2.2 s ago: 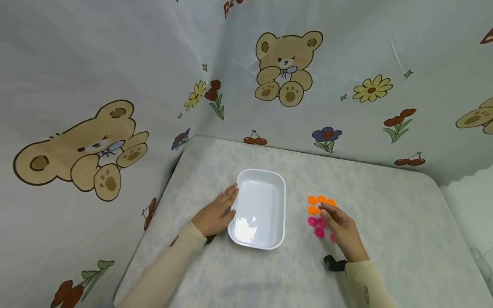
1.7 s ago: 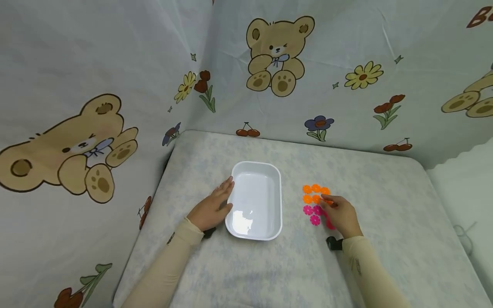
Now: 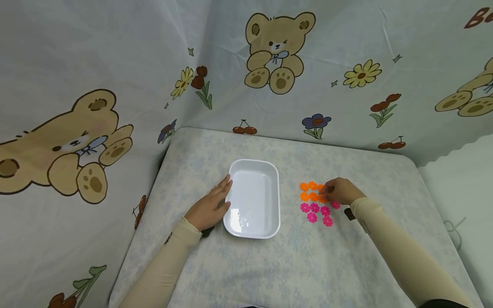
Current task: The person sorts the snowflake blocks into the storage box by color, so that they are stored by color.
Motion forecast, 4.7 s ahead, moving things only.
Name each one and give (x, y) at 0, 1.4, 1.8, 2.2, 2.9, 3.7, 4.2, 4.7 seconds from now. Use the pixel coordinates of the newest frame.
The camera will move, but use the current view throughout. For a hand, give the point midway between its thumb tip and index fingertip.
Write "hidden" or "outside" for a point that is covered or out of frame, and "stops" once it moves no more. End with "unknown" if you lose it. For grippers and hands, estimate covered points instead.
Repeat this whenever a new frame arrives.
orange snowflake block: (324, 198) (295, 195) (290, 195) (285, 195) (285, 192) (277, 175) (242, 175) (234, 181)
right hand: (327, 198) (298, 193) (294, 193) (287, 193) (288, 191) (279, 174) (245, 174) (238, 178)

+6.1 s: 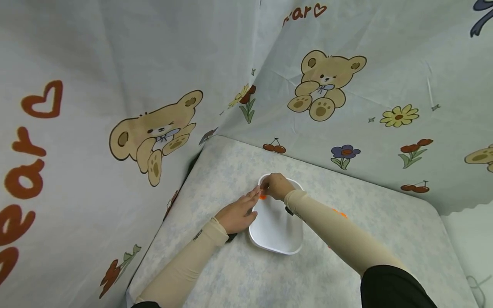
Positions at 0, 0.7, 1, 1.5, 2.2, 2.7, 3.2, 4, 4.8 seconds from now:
orange snowflake block: (326, 212) (326, 212) (326, 212) (326, 212) (326, 212) (326, 212) (325, 211) (324, 210) (306, 193)
right hand: (265, 192) (280, 191) (288, 190) (305, 192) (331, 202) (334, 213) (327, 213) (327, 211) (307, 191)

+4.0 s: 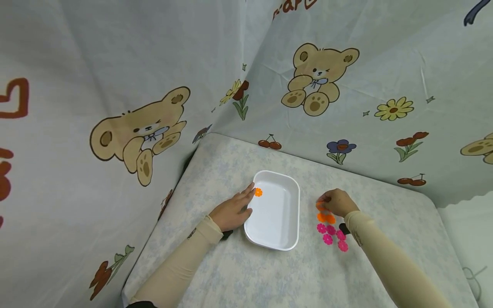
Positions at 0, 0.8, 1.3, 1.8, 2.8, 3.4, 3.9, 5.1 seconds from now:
orange snowflake block: (320, 205) (302, 188) (290, 186) (274, 187) (257, 201) stops
right hand: (323, 206) (303, 187) (291, 186) (275, 186) (256, 196) (256, 196) (265, 196) (297, 192)

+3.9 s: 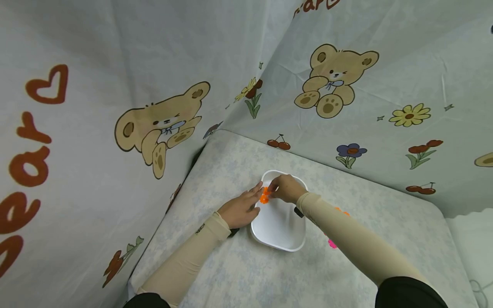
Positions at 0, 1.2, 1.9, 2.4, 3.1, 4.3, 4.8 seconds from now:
orange snowflake block: (339, 210) (339, 210) (339, 210) (339, 210) (338, 211) (330, 207) (318, 196)
right hand: (272, 196) (305, 193) (327, 202) (341, 214) (340, 213) (330, 206) (318, 196)

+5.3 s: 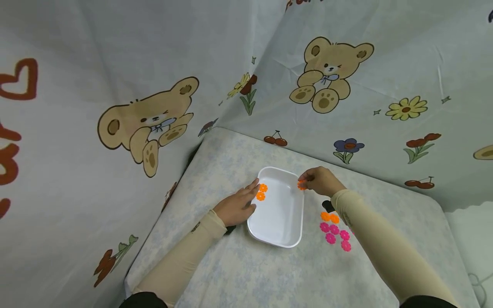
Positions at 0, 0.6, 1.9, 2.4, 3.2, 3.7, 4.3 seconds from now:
orange snowflake block: (302, 185) (268, 189) (257, 200) stops
right hand: (303, 185) (270, 191) (260, 200) (268, 197) (282, 194) (286, 193) (291, 194)

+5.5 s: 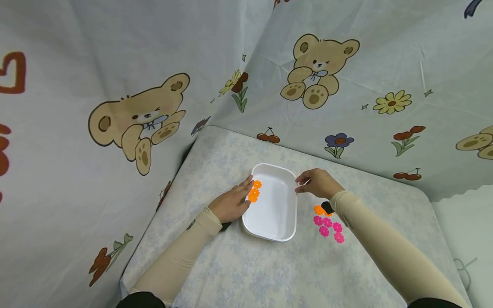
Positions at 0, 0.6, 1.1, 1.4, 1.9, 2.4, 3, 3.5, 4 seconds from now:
orange snowflake block: (337, 206) (337, 206) (337, 206) (337, 206) (337, 205) (336, 204) (336, 204) (326, 199) (309, 197)
right hand: (299, 188) (312, 192) (324, 197) (331, 203) (340, 209) (340, 207) (339, 206) (330, 200) (312, 196)

